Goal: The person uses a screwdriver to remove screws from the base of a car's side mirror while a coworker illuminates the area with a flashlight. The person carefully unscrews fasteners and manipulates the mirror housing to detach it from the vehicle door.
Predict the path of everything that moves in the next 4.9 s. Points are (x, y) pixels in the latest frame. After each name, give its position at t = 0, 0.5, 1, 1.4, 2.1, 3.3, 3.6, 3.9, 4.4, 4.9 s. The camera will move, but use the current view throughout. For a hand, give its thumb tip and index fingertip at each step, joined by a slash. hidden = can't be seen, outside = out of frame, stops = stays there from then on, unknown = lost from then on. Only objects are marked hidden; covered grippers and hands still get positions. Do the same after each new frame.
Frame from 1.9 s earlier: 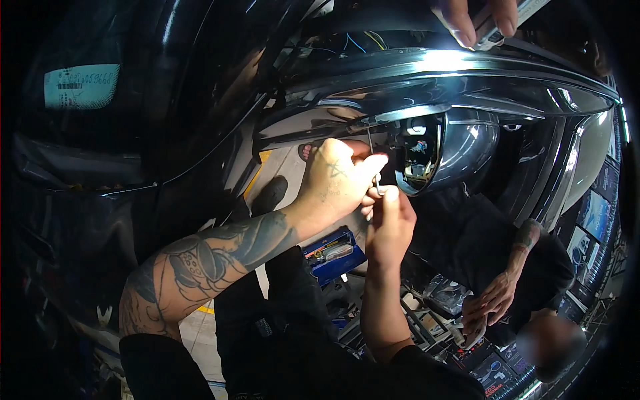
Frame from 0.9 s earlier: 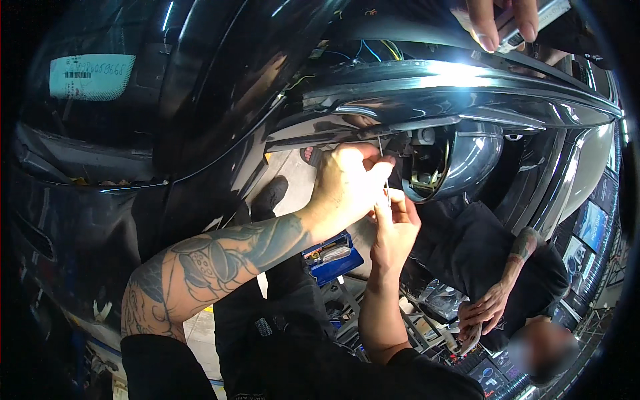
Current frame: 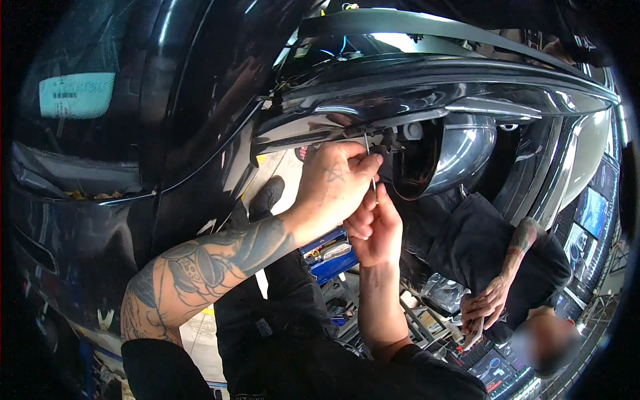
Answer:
left hand: (380, 161)/(374, 171) (380, 157)/(373, 167) (380, 160)/(371, 174) (379, 161)/(370, 173) (378, 158)/(369, 172) (377, 151)/(370, 169) (373, 151)/(365, 174) (366, 148)/(363, 165) stops
right hand: (387, 188)/(373, 201) (382, 189)/(362, 189) (388, 193)/(369, 194) (380, 191)/(375, 187) (363, 198)/(372, 195) (375, 187)/(365, 192) (377, 191)/(352, 202) (373, 190)/(357, 203) (354, 197)/(366, 190) (373, 187)/(357, 203)

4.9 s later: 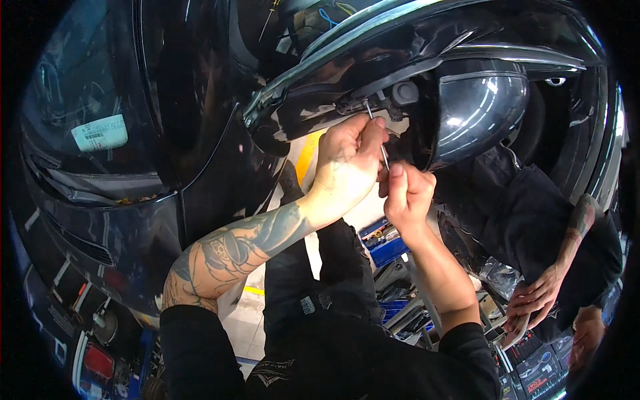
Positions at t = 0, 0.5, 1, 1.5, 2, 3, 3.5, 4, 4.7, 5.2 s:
silver L-shaped hex key: (379, 138) (376, 142) (374, 146) (376, 140) (378, 140) (382, 137) (384, 143) (384, 150) (385, 152) (353, 162)
left hand: (381, 119)/(383, 143) (373, 120)/(379, 145) (373, 122)/(378, 140) (373, 116)/(386, 134) (376, 118)/(388, 130) (377, 119)/(391, 132) (377, 119)/(392, 133) (378, 120)/(390, 136) (377, 123)/(389, 136) (360, 112)/(362, 127)
right hand: (395, 162)/(383, 180) (400, 158)/(380, 189) (385, 171)/(382, 163) (381, 178)/(393, 171) (384, 177)/(395, 175) (391, 176)/(400, 171) (396, 174)/(396, 165) (400, 169)/(389, 170) (402, 168)/(384, 175) (377, 153)/(358, 160)

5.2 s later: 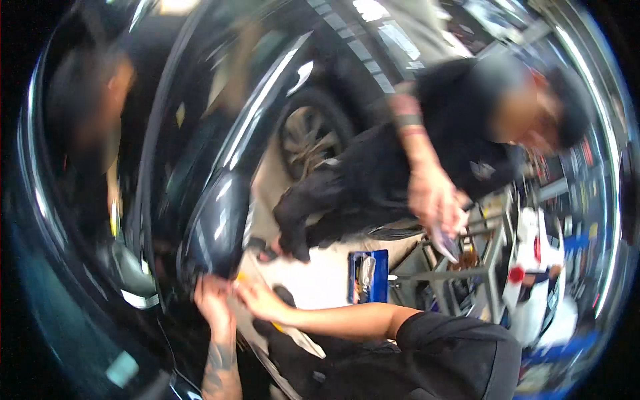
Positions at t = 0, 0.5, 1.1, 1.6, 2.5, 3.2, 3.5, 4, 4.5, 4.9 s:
silver L-shaped hex key: (229, 299) (226, 316) (202, 291) hidden hidden (196, 287) (193, 287) (202, 290) hidden hidden
left hand: (208, 274)/(215, 281) (209, 321)/(214, 314) (194, 301)/(201, 295) (201, 294)/(210, 291) (202, 293)/(209, 287) (192, 294)/(202, 311) (188, 289)/(198, 297) (203, 296)/(209, 307) (212, 290)/(208, 286) (214, 292)/(210, 288)
right hand: (236, 282)/(238, 292) (240, 311)/(242, 307) (203, 283)/(200, 283) (201, 277)/(203, 275) (200, 277)/(202, 276) (196, 272)/(197, 277) (196, 274)/(194, 279) (199, 276)/(200, 279) (200, 274)/(202, 272) (201, 275)/(202, 273)

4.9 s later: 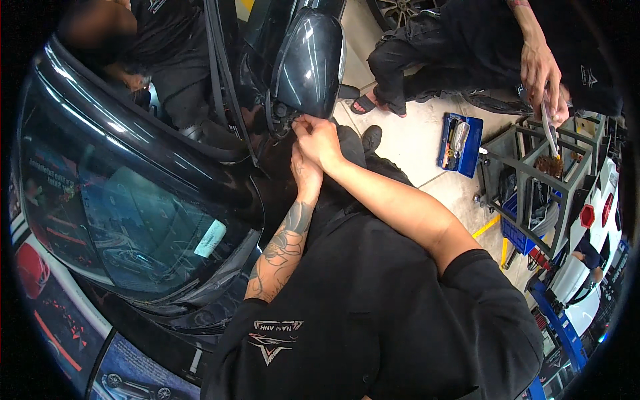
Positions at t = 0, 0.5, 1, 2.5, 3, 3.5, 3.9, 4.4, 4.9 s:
silver L-shaped hex key: hidden hidden (294, 137) (280, 131) (274, 115) (274, 114) (275, 113) (277, 109) hidden
left hand: (312, 139)/(307, 137) (297, 142)/(308, 140) (291, 143)/(305, 150) (284, 151)/(299, 163) (277, 130)/(292, 129) (271, 132)/(262, 131) (274, 113)/(264, 120) (279, 110)/(270, 116) (275, 108)/(266, 116)
right hand: (297, 123)/(299, 121) (295, 122)/(297, 124) (295, 121)/(296, 126) (281, 130)/(282, 129) (279, 122)/(281, 122) (281, 121)/(282, 120) (281, 123)/(283, 122) (282, 123)/(284, 124) (278, 128)/(278, 130)

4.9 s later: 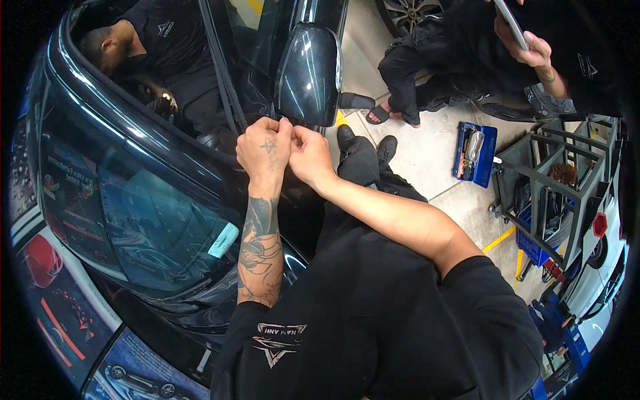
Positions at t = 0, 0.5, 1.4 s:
left hand: (285, 119)/(277, 126) (281, 120)/(277, 124) (271, 127)/(274, 132)
right hand: (289, 138)/(289, 140) (284, 138)/(279, 141) (327, 161)/(328, 160)

